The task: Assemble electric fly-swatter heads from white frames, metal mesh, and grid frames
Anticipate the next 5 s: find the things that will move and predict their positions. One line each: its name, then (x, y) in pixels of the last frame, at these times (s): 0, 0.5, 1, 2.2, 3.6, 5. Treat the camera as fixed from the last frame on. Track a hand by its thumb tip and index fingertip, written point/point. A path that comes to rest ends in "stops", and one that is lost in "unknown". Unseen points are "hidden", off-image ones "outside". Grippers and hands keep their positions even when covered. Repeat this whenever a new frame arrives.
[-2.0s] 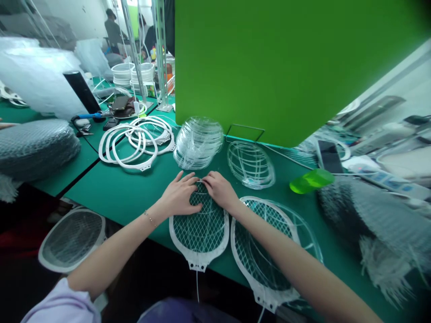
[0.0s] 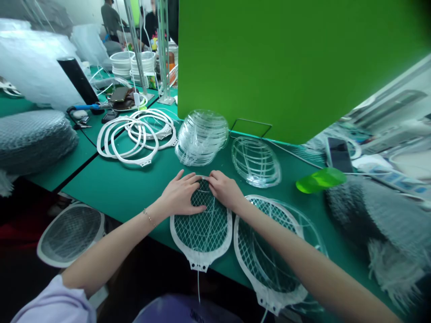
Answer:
left hand: (206, 209)/(202, 191) (206, 208)/(202, 190) (206, 209)/(203, 189) (209, 208)/(203, 190) (208, 212)/(203, 189) (199, 252)/(208, 202)
right hand: (209, 182)/(206, 182) (207, 181)/(206, 179) (206, 178)/(205, 181) (205, 179)/(205, 181) (206, 179)/(206, 181) (203, 258)/(206, 253)

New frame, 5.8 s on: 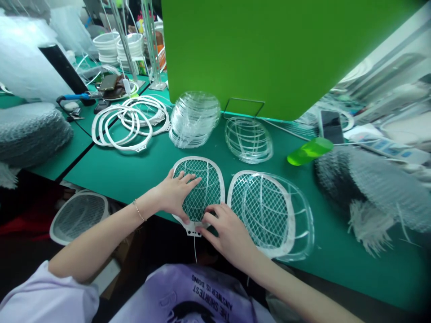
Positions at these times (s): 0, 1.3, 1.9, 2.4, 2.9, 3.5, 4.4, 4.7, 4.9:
clear plastic grid frame: (277, 216) (277, 216) (277, 216) (277, 216) (273, 217) (261, 213) (263, 215) (261, 213) (259, 212)
left hand: (188, 225)/(203, 179) (189, 222)/(203, 181) (189, 223)/(203, 182) (188, 223)/(203, 183) (214, 197)/(211, 162) (276, 193)/(267, 179) (280, 202)/(266, 182) stops
right hand: (200, 227)/(204, 226) (197, 228)/(202, 224) (196, 222)/(202, 224) (192, 223)/(199, 219) (282, 176)/(287, 172) (275, 174)/(272, 176) (271, 173)/(268, 173) stops

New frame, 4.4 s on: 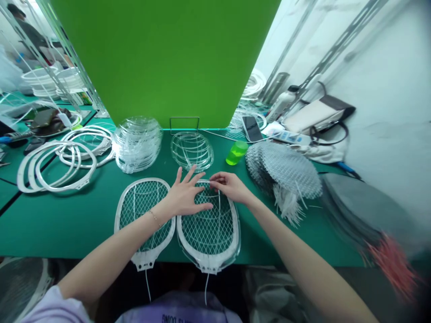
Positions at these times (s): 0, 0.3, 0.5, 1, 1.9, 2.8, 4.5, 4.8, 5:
left hand: (215, 208)/(207, 190) (216, 206)/(207, 191) (215, 208)/(207, 191) (216, 211)/(207, 192) (214, 220)/(212, 195) (204, 257)/(215, 207) (189, 261)/(200, 246) (187, 260)/(179, 216) (187, 261)/(172, 214)
right hand: (208, 182)/(208, 182) (209, 179)/(207, 180) (210, 181)/(206, 181) (207, 183)/(207, 181) (215, 242)/(218, 231) (214, 257)/(220, 261) unknown

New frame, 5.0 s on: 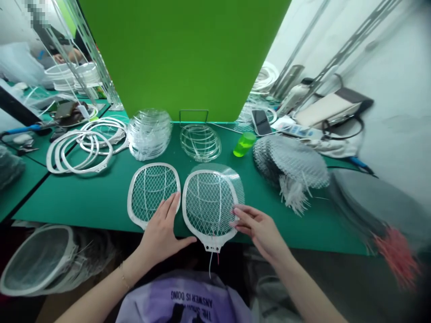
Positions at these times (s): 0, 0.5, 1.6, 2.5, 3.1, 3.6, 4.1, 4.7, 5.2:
left hand: (194, 236)/(182, 193) (197, 233)/(189, 196) (202, 236)/(205, 210) (207, 235)/(221, 220) (208, 243)/(221, 225) (216, 241)/(220, 223) (213, 240)/(222, 222) (210, 233)/(224, 214) (210, 227)/(223, 209)
right hand: (233, 209)/(233, 206) (224, 214)/(227, 213) (230, 219)/(227, 211) (218, 261)/(209, 255) (226, 263)/(219, 254) (217, 262)/(211, 252) (215, 266)/(206, 259) (215, 262)/(206, 258) (214, 256)/(207, 250)

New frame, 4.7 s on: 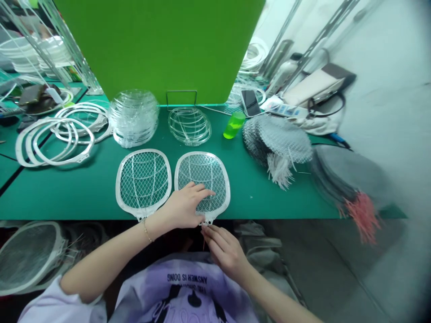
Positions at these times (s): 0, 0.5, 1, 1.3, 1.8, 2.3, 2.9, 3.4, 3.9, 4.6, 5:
white swatter frame with mesh: (143, 181) (143, 181) (143, 181) (143, 181) (143, 181) (143, 181) (143, 181) (143, 181) (143, 181) (143, 181) (128, 185)
left hand: (202, 212)/(215, 193) (202, 206)/(214, 188) (204, 208)/(215, 184) (205, 208)/(216, 184) (205, 210)/(215, 186) (145, 220)/(155, 197) (144, 219)/(153, 213) (144, 219)/(150, 217) (146, 209)/(155, 197) (127, 206)/(131, 190) (106, 220)/(116, 224)
right hand: (208, 237)/(200, 235) (207, 232)/(200, 227) (212, 227)/(205, 220) (212, 227)/(205, 225) (215, 231)/(205, 229) (172, 241)/(166, 226) (149, 225)/(136, 222) (154, 232)/(146, 229) (151, 229)/(148, 231) (135, 235)/(133, 223) (120, 216)/(116, 220)

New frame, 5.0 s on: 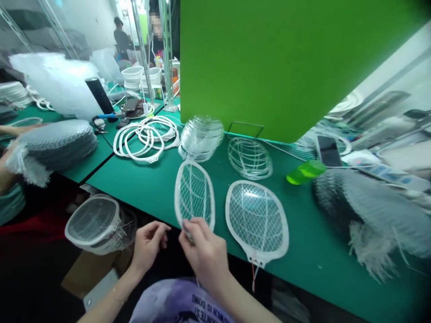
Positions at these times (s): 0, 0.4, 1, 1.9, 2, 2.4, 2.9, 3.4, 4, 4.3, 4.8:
white swatter frame with mesh: (195, 199) (252, 230) (259, 217) (261, 217) (263, 221) (263, 221) (263, 221) (263, 221) (263, 221) (251, 216) (249, 218)
green plastic bottle: (306, 172) (306, 172) (306, 172) (306, 172) (306, 172) (306, 172) (306, 172) (306, 172) (306, 172) (306, 172) (320, 184)
left hand: (167, 221)/(170, 228) (227, 216)/(221, 208) (236, 204)/(228, 195) (259, 229)/(262, 210) (259, 230)/(262, 209) (266, 247)/(264, 213) (262, 213)/(257, 184) (272, 218)/(262, 184) (270, 223)/(274, 200) (257, 238)/(259, 211) (253, 232)/(259, 212)
right hand: (186, 226)/(182, 227) (296, 246)/(287, 233) (292, 210)/(283, 206) (284, 212)/(289, 201) (270, 217)/(286, 198) (277, 211)/(295, 192) (265, 207)/(271, 191) (260, 202)/(256, 185) (273, 208)/(289, 192) (274, 196)/(298, 182) (318, 178)/(329, 177)

